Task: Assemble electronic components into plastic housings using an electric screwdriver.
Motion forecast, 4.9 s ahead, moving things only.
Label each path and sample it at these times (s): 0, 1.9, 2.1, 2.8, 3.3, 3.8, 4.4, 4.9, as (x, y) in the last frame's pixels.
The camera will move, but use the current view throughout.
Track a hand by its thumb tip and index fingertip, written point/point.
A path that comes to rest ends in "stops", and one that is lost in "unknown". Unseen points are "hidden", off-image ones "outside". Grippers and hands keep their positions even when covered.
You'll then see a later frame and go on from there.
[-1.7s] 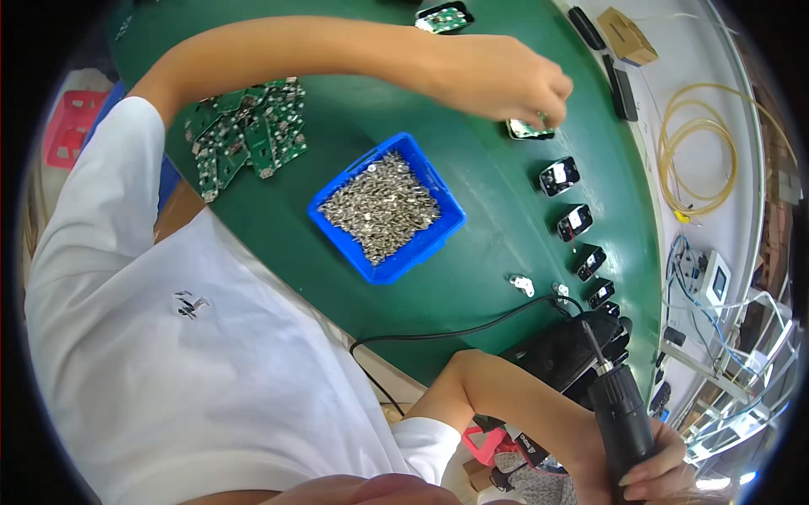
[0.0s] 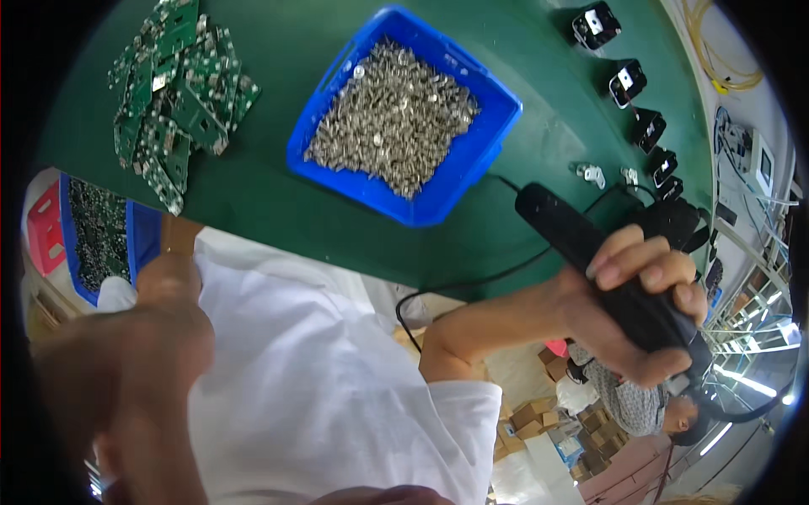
black electric screwdriver: (613, 280) (608, 253) (623, 279) (791, 315) (758, 288) (767, 241) (780, 236) hidden
right hand: (676, 393)/(701, 292) (659, 336)/(661, 290) (666, 353)/(659, 299) unknown

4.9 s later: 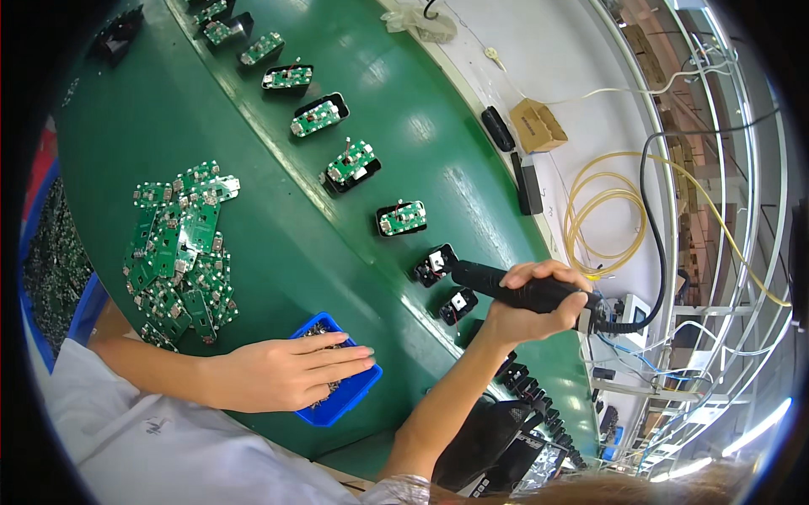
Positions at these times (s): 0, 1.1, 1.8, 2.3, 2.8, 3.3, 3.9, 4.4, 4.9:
black electric screwdriver: (525, 290) (527, 266) (515, 485) (520, 468) (540, 333) (533, 319) (534, 322) (507, 482) (504, 489)
left hand: (312, 390)/(323, 378) (318, 393)/(349, 391) (349, 431)/(373, 435) (355, 436)/(376, 424) (307, 391)/(307, 380) (320, 405)/(334, 406) (323, 414)/(342, 411) (357, 424)/(365, 417) (355, 452)/(366, 439)
right hand: (588, 300)/(562, 273) (582, 258)/(548, 243) outside/(596, 504) (627, 502)/(600, 486) (597, 347)/(571, 317) (582, 325)/(555, 300) (578, 329)/(545, 301) (611, 500)/(584, 496) outside

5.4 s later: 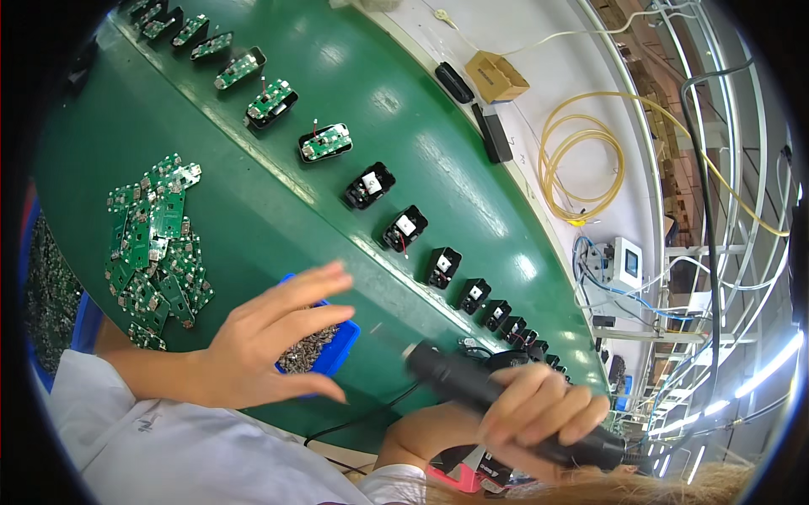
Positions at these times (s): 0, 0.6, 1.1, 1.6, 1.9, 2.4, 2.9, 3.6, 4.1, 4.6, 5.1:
black electric screwdriver: (512, 404) (523, 286) (493, 286) (522, 307) (538, 319) (571, 421) (575, 432) (569, 426) (568, 427) (564, 420) (561, 411)
black plastic housing: (442, 266) (442, 266) (440, 263) (438, 259) (438, 259) (437, 262) (436, 265) (430, 245) (425, 229) (421, 223) (420, 220)
small white square insert: (444, 264) (444, 264) hidden hidden hidden hidden (450, 276) (451, 250) (451, 229) (436, 222) (439, 214)
left hand: (330, 391)/(337, 345) (289, 356)/(281, 349) (293, 357)/(289, 349) (301, 364)/(304, 348) (328, 344)/(342, 327) (432, 273)/(437, 266) (424, 270)/(426, 254) (434, 261)/(427, 248) (439, 221)/(438, 212) (431, 214)/(427, 204) (435, 207)/(431, 198)
right hand: (594, 456)/(571, 428) (576, 291)/(548, 266) (529, 299)/(509, 271) (577, 341)/(553, 297) (588, 354)/(566, 308) (593, 499)/(610, 438) outside/(609, 444) (593, 496)/(604, 437) (599, 495)/(604, 442) (599, 488)/(601, 434) (595, 482)/(596, 429)

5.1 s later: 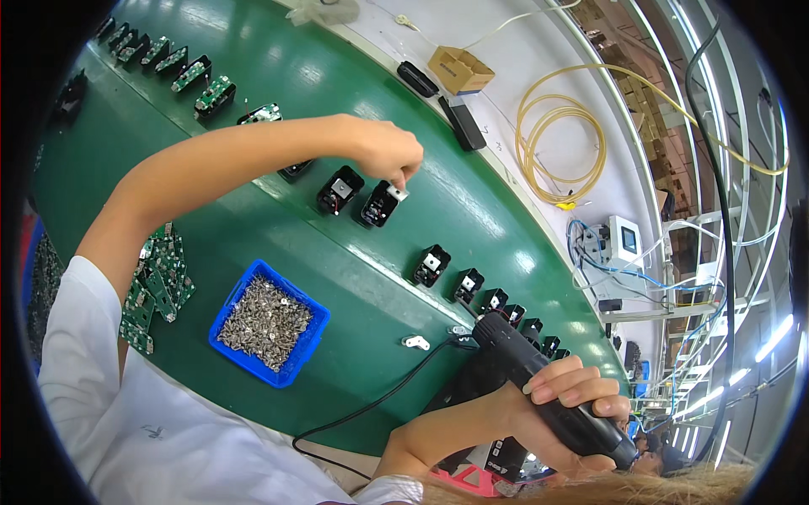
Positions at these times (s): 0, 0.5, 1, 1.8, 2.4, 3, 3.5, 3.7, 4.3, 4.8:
black electric screwdriver: (554, 389) (550, 384) (544, 394) (542, 408) (533, 401) (455, 444) (413, 462) (405, 438) (383, 326) (417, 347)
black plastic housing: (382, 203) (371, 205) (367, 200) (344, 211) (367, 217) (347, 195) stops
small white square insert: (397, 192) (375, 197) (373, 196) (373, 204) (372, 211) (350, 193) stops
left hand: (395, 187)/(391, 180) (370, 199)/(368, 189) (371, 199)/(381, 189) (351, 218)/(373, 203) (361, 210)/(370, 203) (261, 347)/(267, 344) (276, 412)/(286, 408) (258, 391)/(267, 384) (221, 328)/(238, 329) (260, 356)/(256, 341)
right hand: (610, 477)/(602, 406) (610, 472)/(599, 397) (600, 490)/(597, 410) outside/(594, 435) (589, 498)/(593, 434) outside outside (536, 477)/(512, 474) (595, 320)/(509, 315) (606, 354)/(525, 338)

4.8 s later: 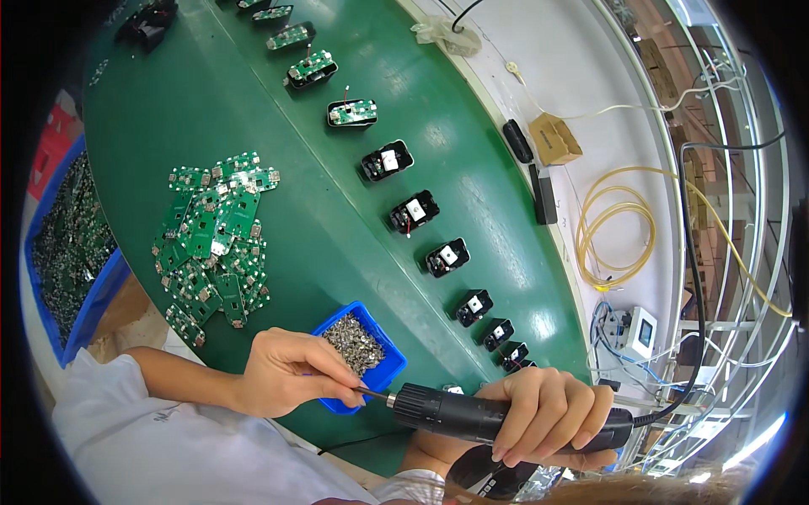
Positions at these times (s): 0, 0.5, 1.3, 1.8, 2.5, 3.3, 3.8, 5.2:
black electric screwdriver: (503, 420) (501, 402) (535, 260) (511, 252) (522, 416) (552, 396) (548, 316) (507, 454)
left hand: (348, 392)/(350, 381) (371, 391)/(375, 342) (351, 372)/(373, 351) (358, 393)/(372, 379) (377, 383)/(385, 372) (381, 387)/(387, 367) (349, 371)/(364, 354) (382, 401)/(399, 397)
right hand: (618, 449)/(582, 434) (612, 448)/(577, 416) (587, 270)/(550, 240) (528, 274)/(502, 236) (628, 441)/(601, 419) (605, 450)/(587, 405) (594, 339)/(565, 300) (594, 482)/(582, 474)

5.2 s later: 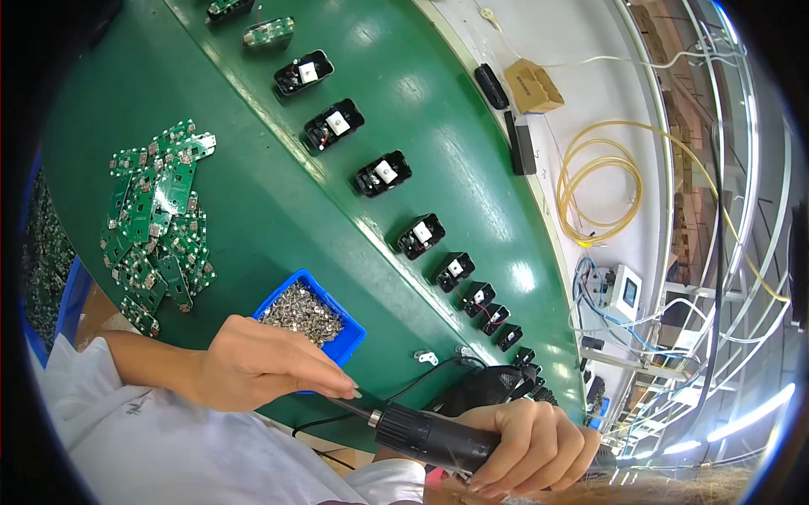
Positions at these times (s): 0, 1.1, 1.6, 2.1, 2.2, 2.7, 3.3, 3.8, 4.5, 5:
black electric screwdriver: (470, 448) (442, 444) (440, 409) (460, 418) (463, 417) (461, 416) (451, 416) (449, 415) (450, 423) (450, 423)
green circuit board: (174, 134) (174, 134) (174, 134) (170, 143) (172, 141) (240, 69) (273, 50) (266, 50) stops
green circuit board: (195, 148) (195, 148) (195, 148) (195, 148) (195, 148) (195, 148) (195, 148) (195, 148) (254, 129) (302, 117)
left hand: (327, 387)/(343, 384) (305, 387)/(319, 382) (299, 404)/(314, 360) (194, 128)/(203, 120) (193, 135)/(200, 127) (260, 60)/(261, 52) (300, 39)/(297, 38) (281, 30)/(297, 17) (248, 110)/(268, 97) (273, 116)/(274, 107)
right hand: (567, 487)/(555, 475) (561, 485)/(516, 492) (566, 441)/(508, 425) (546, 444)/(518, 424) (553, 457)/(522, 428) (514, 425)/(504, 422) (512, 424)/(499, 423) (533, 451)/(509, 430) (513, 432)/(501, 431) (511, 433)/(499, 434)

